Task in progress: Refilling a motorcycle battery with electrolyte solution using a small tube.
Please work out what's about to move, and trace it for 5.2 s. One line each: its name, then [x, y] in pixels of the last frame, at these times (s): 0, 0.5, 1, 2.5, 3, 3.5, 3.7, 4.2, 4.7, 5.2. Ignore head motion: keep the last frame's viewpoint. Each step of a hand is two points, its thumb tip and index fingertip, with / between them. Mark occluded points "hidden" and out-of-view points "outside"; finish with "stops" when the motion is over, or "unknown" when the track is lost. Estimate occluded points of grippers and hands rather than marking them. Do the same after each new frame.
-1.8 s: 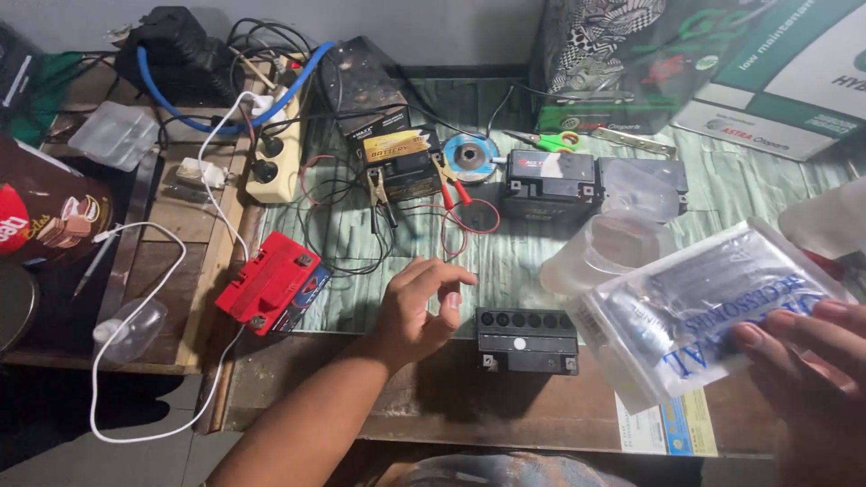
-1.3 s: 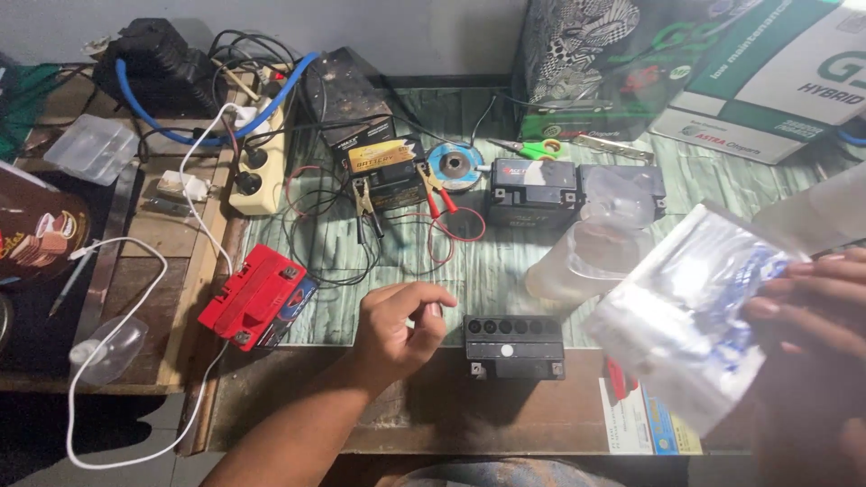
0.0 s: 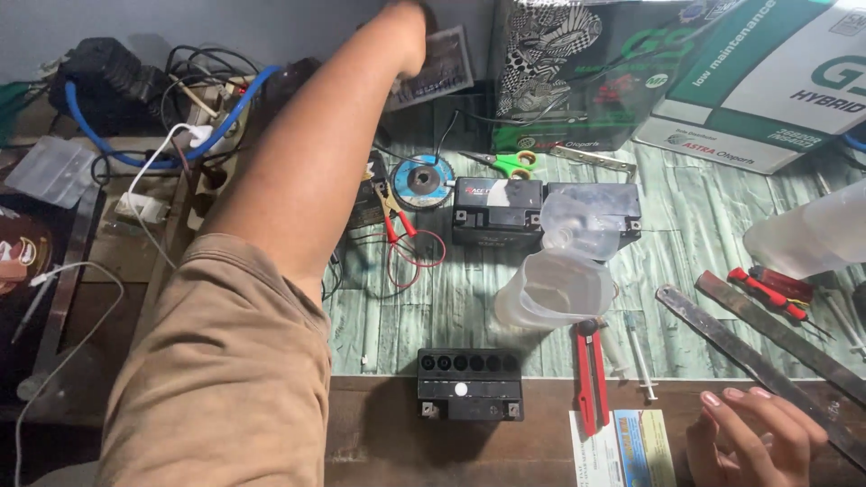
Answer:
clear plastic bag with blue lettering: [433, 70] [422, 109] stops
small thin syringe: [640, 363] [640, 363] [640, 363] [640, 363] [676, 361] [816, 292] [789, 255] [601, 265] [584, 254] [582, 252]
left hand: [402, 68]/[403, 59] [423, 48]/[425, 40] [546, 65]/[550, 50] unknown
right hand: [713, 398]/[707, 397] [706, 388]/[712, 384] [698, 383]/[699, 372] [642, 389]/[641, 356] [698, 382]/[696, 368] outside/[862, 309] [828, 257]/[846, 253] [593, 265]/[626, 251] [578, 234]/[605, 244] [584, 222]/[615, 235]

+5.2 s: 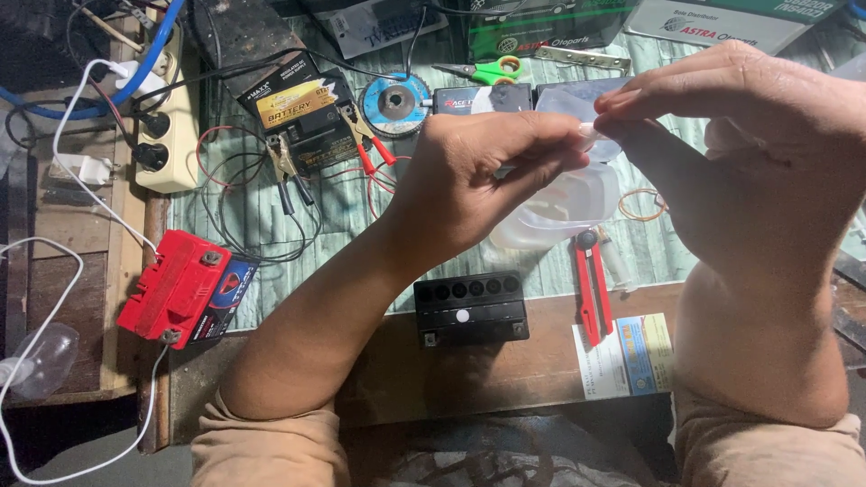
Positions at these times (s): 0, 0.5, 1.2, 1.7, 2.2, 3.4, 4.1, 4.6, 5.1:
small thin syringe: [586, 133] [591, 138] [600, 148] [603, 151] [609, 140] [431, 275] [434, 277] stops
left hand: [577, 169]/[581, 136] [583, 173]/[585, 143] [586, 179]/[588, 158] [585, 184]/[587, 155] [577, 173]/[589, 137] [387, 210]/[401, 168] [403, 223]/[414, 159] [401, 237]/[411, 158] [397, 252]/[407, 159]
right hand: [583, 103]/[622, 110] [607, 103]/[639, 106] [678, 91]/[723, 114] [716, 100]/[748, 113] [596, 156]/[649, 88] [447, 283]/[474, 228] [452, 293]/[464, 241] [441, 287]/[454, 251] [441, 283]/[448, 262]

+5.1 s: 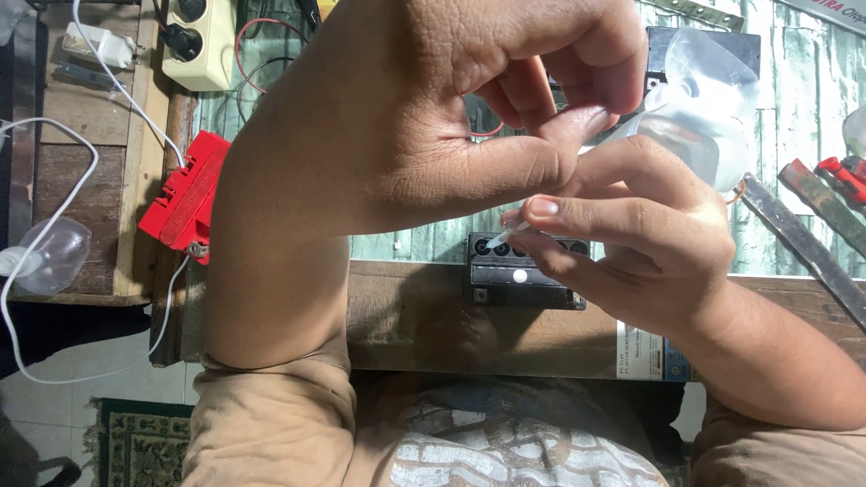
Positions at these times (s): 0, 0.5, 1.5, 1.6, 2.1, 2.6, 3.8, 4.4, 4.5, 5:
small thin syringe: [514, 230] [504, 231] [501, 238] [499, 231] [474, 210] [496, 211] [517, 210] [524, 206] [521, 209] [592, 198]
tall translucent plastic container: [855, 131] [855, 131] [855, 131] [855, 131] [855, 131] outside outside outside outside outside
left hand: [512, 185]/[556, 63] [506, 200]/[554, 61] [473, 246]/[579, 147] [473, 234]/[580, 160] [460, 230]/[569, 158] [491, 236]/[578, 166] [508, 232]/[607, 168] [521, 240]/[538, 213] [526, 249]/[520, 220] [607, 243]/[578, 195]
right hand: [516, 234]/[539, 211] [516, 240]/[529, 221] [526, 266]/[519, 236] [531, 262]/[525, 233] outside outside [792, 89]/outside outside outside outside

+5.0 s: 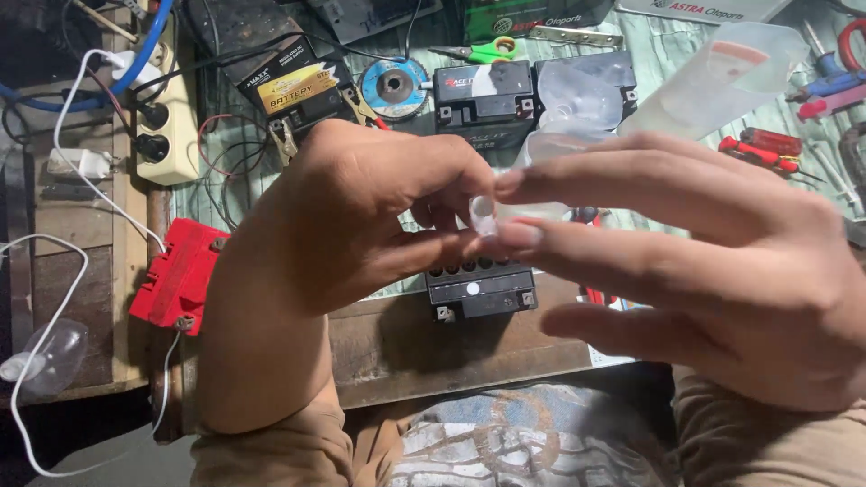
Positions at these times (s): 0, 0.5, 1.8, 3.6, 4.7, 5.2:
small thin syringe: [483, 216] [552, 192] [589, 100] [595, 112] [491, 222] [440, 252]
left hand: [503, 249]/[473, 217] [576, 180]/[569, 154] [592, 125]/[586, 106] [583, 133]/[575, 128] [487, 243]/[478, 218] [441, 266]/[435, 249]
right hand: [758, 301]/[735, 197] [661, 205]/[660, 133] [619, 70]/[636, 67] [695, 30]/[678, 44] [509, 195]/[619, 138] [449, 255]/[464, 197]

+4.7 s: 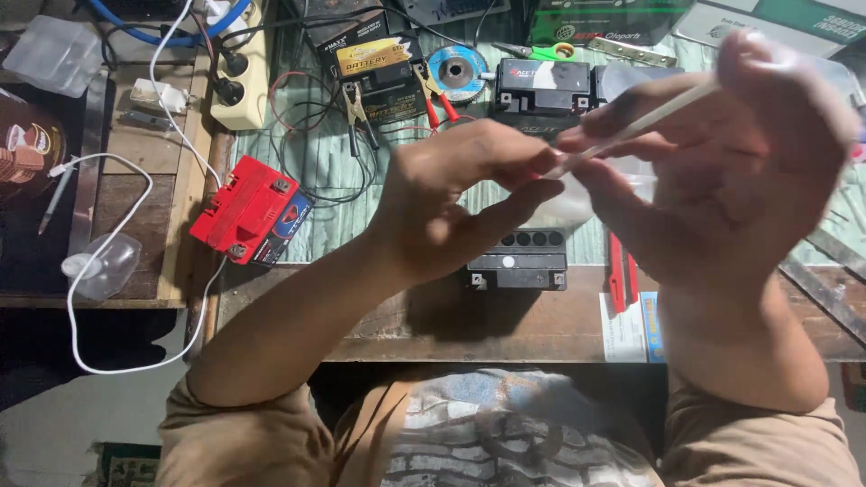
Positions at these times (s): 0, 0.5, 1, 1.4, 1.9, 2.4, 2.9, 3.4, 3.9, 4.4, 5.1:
small thin syringe: [568, 164] [501, 202] [498, 209] [496, 210] [493, 206] [490, 205] [486, 209] [481, 212] [478, 206] [615, 168] [673, 84]
left hand: [556, 188]/[556, 161] [494, 222]/[493, 203] [491, 227]/[489, 204] [492, 225]/[491, 207] [491, 222]/[489, 209] [485, 224]/[485, 209] [488, 225]/[487, 209] [486, 223]/[487, 209] [484, 219]/[489, 203] [603, 179]/[615, 157] [672, 111]/[670, 83]
right hand: [585, 146]/[715, 78] [507, 208]/[546, 141] [493, 213]/[531, 158] [512, 202]/[530, 165] [505, 197]/[514, 168] [507, 206]/[497, 179] [511, 198]/[487, 193] [503, 205]/[477, 203] [491, 204]/[482, 197] [627, 197]/[608, 174] [687, 69]/[704, 74]

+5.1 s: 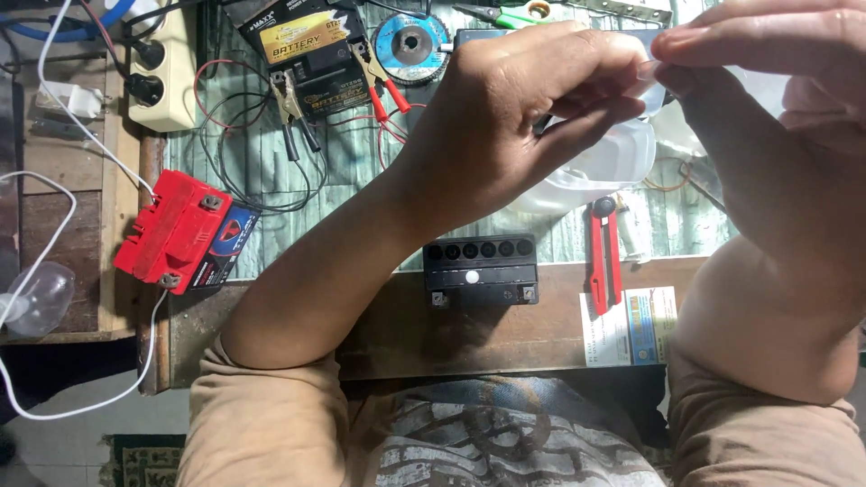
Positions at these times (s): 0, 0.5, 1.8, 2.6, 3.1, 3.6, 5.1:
small thin syringe: [645, 72] [642, 76] [617, 70] [613, 77] [617, 79] [617, 83] [624, 91]
left hand: [641, 113]/[638, 75] [632, 100]/[611, 97] [616, 102]/[621, 62] [612, 99]/[563, 115] [615, 104]/[621, 75] [615, 106]/[616, 82] [614, 113]/[614, 90]
right hand: [666, 47]/[687, 54] [682, 32]/[701, 41] [623, 35]/[659, 24] [627, 32]/[659, 36] [654, 25]/[694, 29] [655, 20]/[708, 21] outside/[762, 12]

